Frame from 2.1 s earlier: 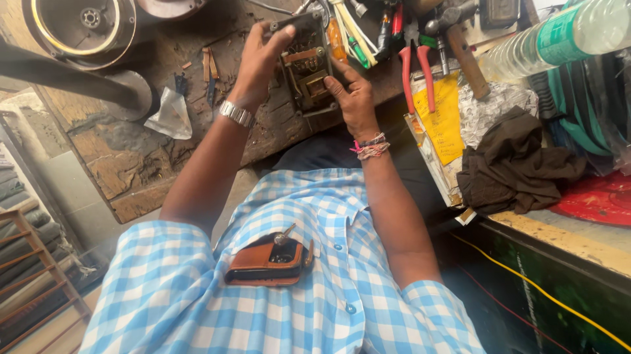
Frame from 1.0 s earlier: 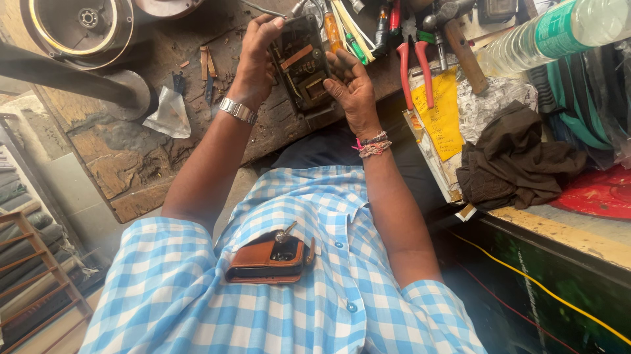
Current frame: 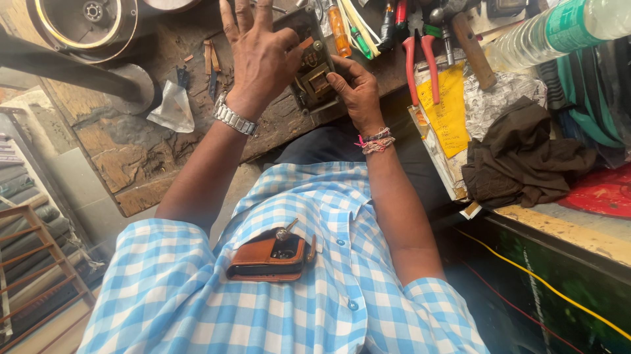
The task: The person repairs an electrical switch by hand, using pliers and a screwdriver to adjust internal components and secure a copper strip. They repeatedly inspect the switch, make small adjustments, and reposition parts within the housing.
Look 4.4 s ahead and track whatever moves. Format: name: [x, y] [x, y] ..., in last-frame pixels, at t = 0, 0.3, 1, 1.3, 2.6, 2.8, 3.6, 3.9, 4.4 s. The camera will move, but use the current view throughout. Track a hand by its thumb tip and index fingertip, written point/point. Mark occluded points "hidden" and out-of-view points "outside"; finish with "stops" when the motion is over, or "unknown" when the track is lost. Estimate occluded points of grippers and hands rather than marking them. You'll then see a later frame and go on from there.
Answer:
left hand: [290, 45]/[287, 51] [285, 47]/[281, 55] [297, 48]/[292, 51] [295, 44]/[294, 43] [296, 48]/[294, 46] [297, 47]/[295, 46] [306, 49]/[294, 49] [301, 47]/[294, 44] [293, 53]/[293, 44]

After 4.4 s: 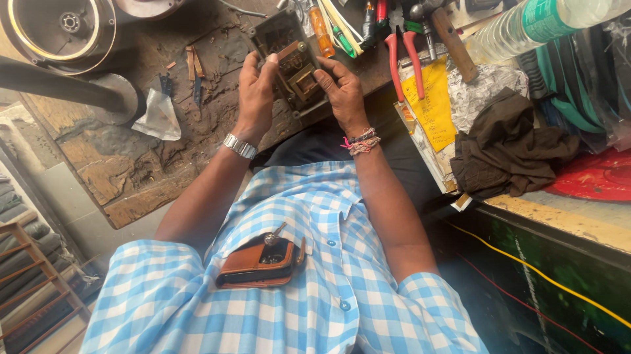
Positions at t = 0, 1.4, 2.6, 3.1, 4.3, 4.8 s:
dark open switch box with copper strip: [292, 63] [272, 50] [289, 38] stops
orange-handled screwdriver: [314, 11] [314, 11] [339, 37] [359, 123] [358, 107] [356, 104]
left hand: [274, 58]/[273, 49] [264, 32]/[260, 2] [292, 71]/outside [295, 69]/[270, 8] stops
right hand: [316, 74]/[313, 60] [364, 52]/[366, 42] [357, 55]/[360, 42] [387, 149]/[385, 139] [381, 122]/[384, 115] [374, 122]/[381, 106]

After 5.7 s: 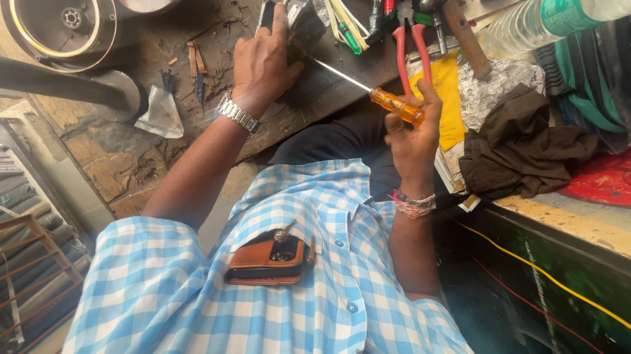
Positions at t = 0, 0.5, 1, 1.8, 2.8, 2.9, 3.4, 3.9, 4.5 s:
dark open switch box with copper strip: [297, 28] [295, 26] [298, 28] [278, 60] [280, 59] [279, 56] [279, 59] [279, 60] [287, 56]
orange-handled screwdriver: [375, 94] [371, 99] [374, 96] [417, 32] stops
left hand: [298, 67]/[275, 3] [299, 67]/[275, 4] [299, 65]/[276, 3] [275, 50]/[248, 8] [280, 45]/[278, 36] [281, 44]/[276, 35] [279, 48]/[277, 39] [279, 46]/[275, 35] [290, 43]/[284, 32]
right hand: [395, 108]/[409, 88] [403, 104]/[408, 96] [391, 117]/[400, 101] [424, 54]/[422, 46] [300, 61]/[302, 40] [296, 56]/[297, 41] [294, 57]/[298, 43] [296, 56]/[297, 35] [302, 59]/[304, 38]

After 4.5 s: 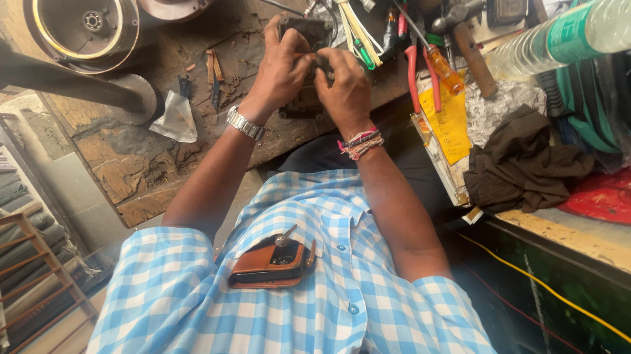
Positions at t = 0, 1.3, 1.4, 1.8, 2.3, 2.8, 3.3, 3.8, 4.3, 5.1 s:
dark open switch box with copper strip: [304, 68] [317, 66] [312, 68] [301, 67] [296, 72] [297, 72] [287, 66] stops
left hand: [307, 56]/[302, 45] [326, 44]/[318, 46] [318, 45]/[313, 50] [286, 55]/[287, 44] [279, 69]/[279, 49] [279, 84]/[265, 44] [265, 61]/[277, 34] [276, 50]/[286, 43] [258, 82]/[256, 58] [256, 88]/[252, 67]
right hand: [318, 72]/[322, 52] [331, 70]/[332, 56] [327, 72]/[330, 53] [317, 72]/[318, 49] [312, 73]/[313, 52] [312, 72]/[313, 55] [296, 92]/[303, 65] [299, 94]/[306, 67] stops

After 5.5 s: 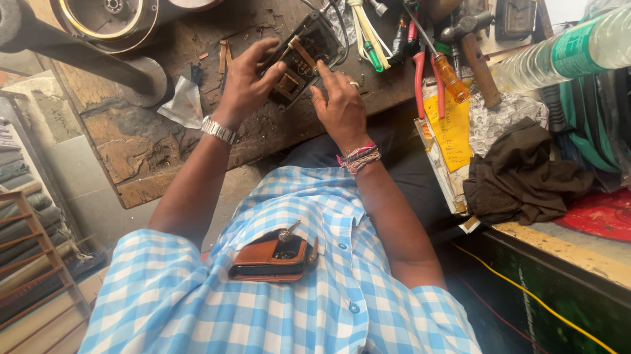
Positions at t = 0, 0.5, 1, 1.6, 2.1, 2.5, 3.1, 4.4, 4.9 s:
dark open switch box with copper strip: [302, 59] [302, 58] [302, 57] [297, 60] [297, 60] [297, 61] [293, 62] [253, 63] [267, 56]
orange-handled screwdriver: [439, 57] [439, 57] [441, 54] [394, 27] stops
red-handled pliers: [428, 66] [428, 66] [428, 66] [415, 63] [416, 58] [401, 107] [314, 73] [330, 125] [325, 131]
left hand: [283, 65]/[277, 40] [295, 52]/[294, 31] [307, 65]/[293, 32] [296, 58]/[289, 30] [294, 59]/[281, 46] [292, 58]/[282, 43] [295, 64]/[286, 40] [223, 40]/[248, 36] [250, 40]/[265, 27]
right hand: [312, 90]/[320, 60] [427, 74]/[438, 55] [446, 76]/[454, 52] [404, 93]/[426, 67] [417, 87]/[425, 79] [398, 151]/[414, 122] [358, 89]/[331, 72] [335, 157]/[339, 140] [346, 159]/[337, 158]

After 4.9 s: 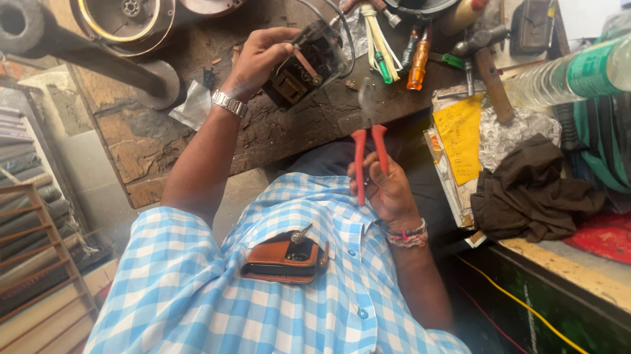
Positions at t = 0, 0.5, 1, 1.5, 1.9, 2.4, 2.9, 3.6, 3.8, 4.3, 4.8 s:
dark open switch box with copper strip: [304, 65] [335, 65] [337, 67] [337, 68] [334, 68] [332, 67] [331, 68] [332, 69] [330, 66] [327, 68] [329, 62]
red-handled pliers: [369, 138] [366, 129] [385, 97] [376, 87] [369, 92] [371, 90] [370, 93] [380, 102] [408, 126] [478, 115] [473, 112]
left hand: [290, 49]/[304, 37] [331, 58]/[333, 37] [334, 56]/[336, 38] [333, 57]/[338, 38] [335, 51]/[334, 38] [333, 52]/[335, 37] [334, 55]/[337, 40] [333, 48]/[333, 40] [329, 39]/[329, 42] [327, 41]/[329, 41] [312, 41]/[316, 48]
right hand: [377, 167]/[366, 166] [365, 165]/[361, 157] [398, 132]/[394, 116] [392, 123]/[386, 105] [388, 126]/[379, 97] [393, 121]/[384, 97] [382, 119]/[383, 99] [398, 128]/[384, 92] [420, 151]/[412, 117] [493, 139]/[498, 116] [485, 129]/[495, 118]

